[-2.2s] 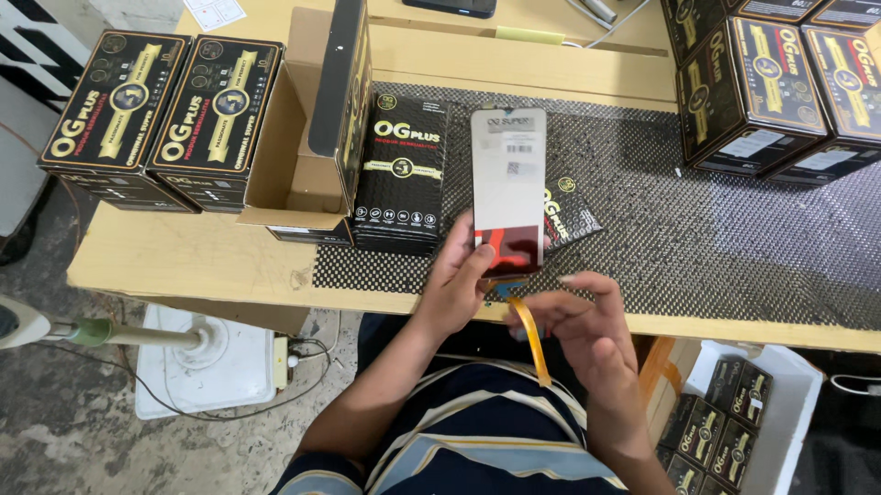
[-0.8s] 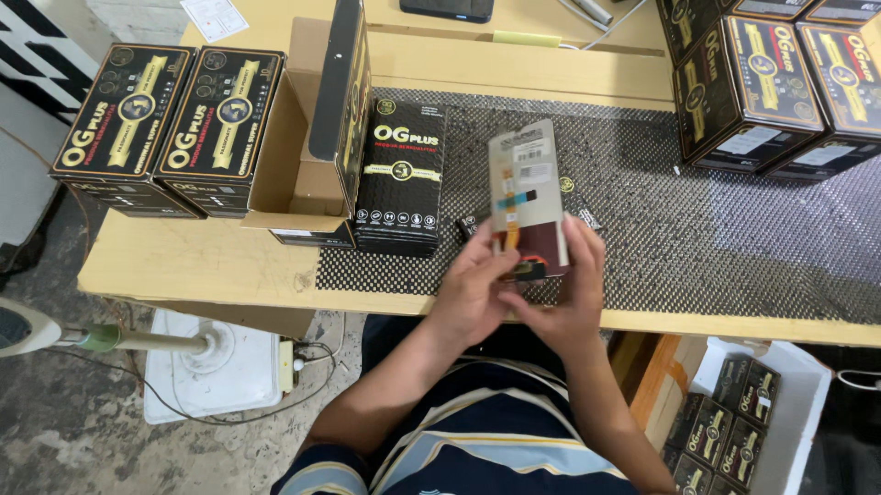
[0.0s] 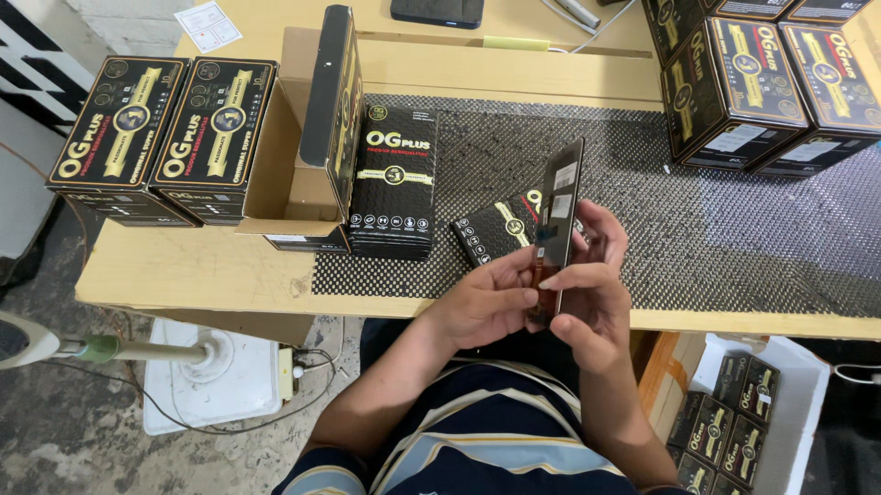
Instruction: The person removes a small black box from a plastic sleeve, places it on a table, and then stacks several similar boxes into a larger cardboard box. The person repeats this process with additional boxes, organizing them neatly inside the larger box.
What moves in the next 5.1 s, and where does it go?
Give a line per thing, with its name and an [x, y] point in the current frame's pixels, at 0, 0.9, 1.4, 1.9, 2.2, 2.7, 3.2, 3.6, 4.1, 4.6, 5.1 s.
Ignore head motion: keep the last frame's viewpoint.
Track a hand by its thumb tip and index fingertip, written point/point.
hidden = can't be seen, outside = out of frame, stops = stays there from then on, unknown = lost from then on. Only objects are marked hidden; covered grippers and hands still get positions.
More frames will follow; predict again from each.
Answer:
phone display panel with orange flex cable: [556, 227] [566, 284] [578, 250] [549, 250] [536, 258] [559, 238] [538, 282] [591, 263] [576, 212] [560, 210] [555, 196]
clear printed protective film: hidden hidden hidden hidden hidden hidden hidden [591, 263] [576, 212] [561, 211] [522, 287]
left hand: [540, 298]/[567, 253] [551, 338]/[558, 245] [549, 297]/[530, 204] [546, 335]/[538, 252] [548, 359]/[559, 280] [559, 346]/[564, 336] [553, 291]/[555, 283] [531, 257]/[533, 212] [513, 275]/[514, 243] [514, 279]/[508, 247] [507, 271]/[501, 230]
right hand: [559, 325]/[550, 283] [626, 339]/[601, 292] [592, 276]/[650, 215] [556, 237]/[537, 209] [524, 249]/[505, 212] [560, 216]/[534, 168] [544, 264]/[528, 198] [640, 247]/[583, 178] [705, 179]/[658, 158] [607, 186]/[615, 193] [538, 361]/[540, 354]

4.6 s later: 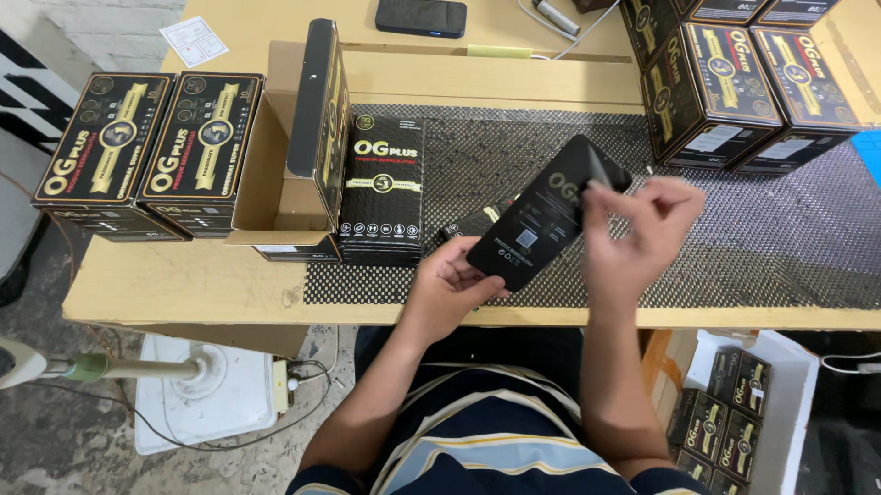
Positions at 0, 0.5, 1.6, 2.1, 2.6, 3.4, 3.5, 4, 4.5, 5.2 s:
phone display panel with orange flex cable: [546, 213] [541, 200] [550, 235] [553, 239] [550, 253] [552, 269] [553, 270] [557, 279] [557, 287] [569, 296]
clear printed protective film: [546, 214] [512, 290] [553, 285] [553, 290] [550, 254] [552, 269] [553, 270] [556, 271] [556, 264] [570, 270]
left hand: [504, 282]/[497, 251] [497, 275]/[489, 234] [479, 270]/[475, 229] [478, 259]/[471, 210] [479, 273]/[479, 219] [477, 278]/[484, 222] [479, 279]/[486, 225] [483, 265]/[488, 248] [482, 264]/[495, 257] [484, 264]/[504, 259]
right hand: [590, 188]/[598, 195] [530, 362]/[531, 356] [638, 285]/[642, 287] [642, 293]/[643, 294] [646, 271]/[649, 264] [637, 299]/[635, 298] [636, 290]/[633, 290] [644, 271]/[642, 272] [648, 264]/[649, 265] [666, 266]/[667, 268]

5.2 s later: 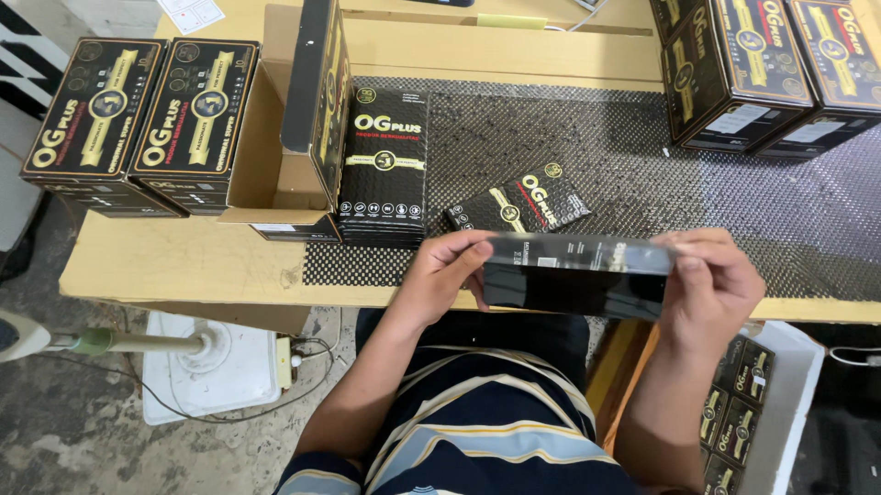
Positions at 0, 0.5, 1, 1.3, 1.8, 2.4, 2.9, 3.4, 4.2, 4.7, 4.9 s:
phone display panel with orange flex cable: [575, 282] [584, 290] [556, 232] [554, 220] [552, 211] [621, 238] [684, 237] [724, 243] [675, 196] [645, 169] [598, 165]
clear printed protective film: [578, 254] [589, 293] [558, 232] [556, 220] [552, 211] [621, 238] [684, 237] [724, 243] [675, 196] [645, 169] [598, 165]
black OG Plus bubble sleeve: [512, 212] [512, 212] [512, 212] [512, 212] [512, 212] [512, 212] [520, 230] [541, 243] [545, 229] [554, 222] [552, 221]
left hand: [488, 246]/[509, 241] [495, 256]/[511, 253] [481, 238]/[497, 226] [482, 237]/[497, 223] [480, 237]/[489, 224] [546, 246]/[557, 230] [535, 273]/[517, 203] [539, 284]/[555, 214] [547, 270]/[546, 184] [570, 271]/[526, 171] [573, 269]/[512, 168]
right hand: [680, 253]/[681, 254] [701, 313]/[697, 322] [627, 327]/[629, 299] [490, 321]/[501, 239] [638, 245]/[614, 219] [629, 226]/[633, 218] [698, 237]/[706, 220] [753, 257]/[767, 218] [644, 230]/[642, 189] [522, 308]/[562, 218] [524, 318]/[552, 256]

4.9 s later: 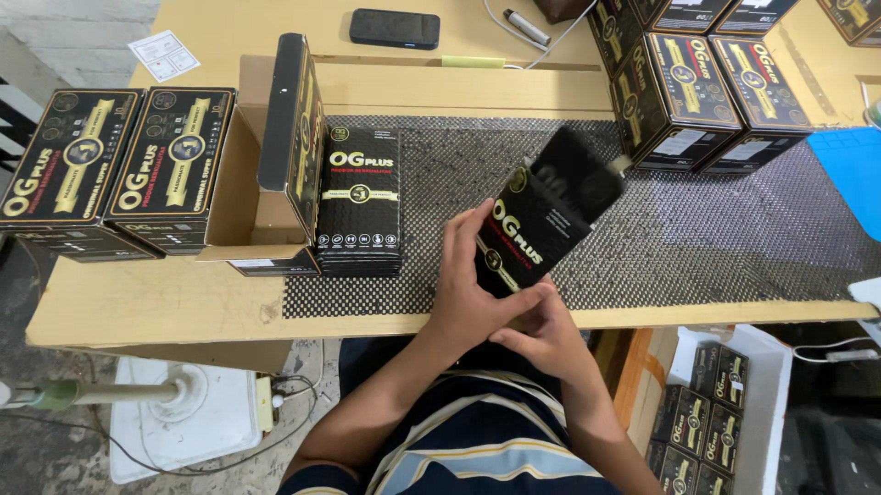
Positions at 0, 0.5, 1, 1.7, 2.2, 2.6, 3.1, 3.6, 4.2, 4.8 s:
black OG Plus bubble sleeve: [523, 245] [541, 229] [618, 227] stops
black OG Plus bubble sleeve: [359, 193] [359, 193] [363, 200] [531, 283] [535, 290] [479, 238] [453, 239] stops
phone display panel with orange flex cable: hidden hidden hidden hidden hidden [674, 270] [501, 238] [502, 225] [475, 218] [471, 195]
left hand: [545, 288]/[483, 197] [508, 316]/[472, 222] [391, 282]/[375, 233] [514, 329]/[484, 222] [516, 321]/[508, 247] [517, 296]/[481, 213] [494, 288]/[497, 248] [491, 284]/[491, 245] [489, 276]/[484, 230] [487, 297]/[470, 204]
right hand: [506, 339]/[529, 277] [579, 264]/[578, 223] [639, 247]/[652, 232] [619, 298]/[634, 301] [592, 319]/[582, 306] [740, 285]/[730, 309] [545, 238]/[552, 227] [509, 246]/[522, 236] [491, 289]/[495, 294] [566, 319]/[514, 290]

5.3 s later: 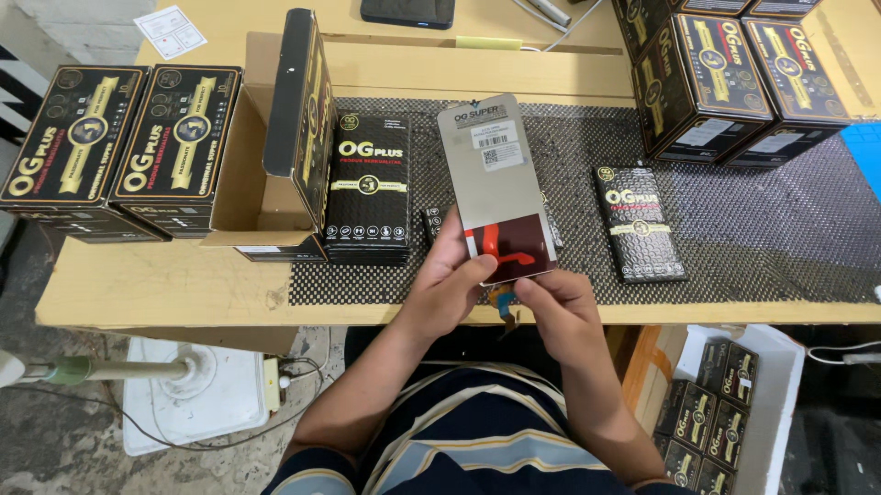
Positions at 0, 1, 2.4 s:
phone display panel with orange flex cable: [497, 190] [514, 177] [477, 160]
left hand: [491, 254]/[492, 189] [509, 258]/[508, 187] [470, 219]/[464, 166]
right hand: [525, 286]/[515, 289] [506, 296]/[507, 285] [518, 313]/[525, 307]

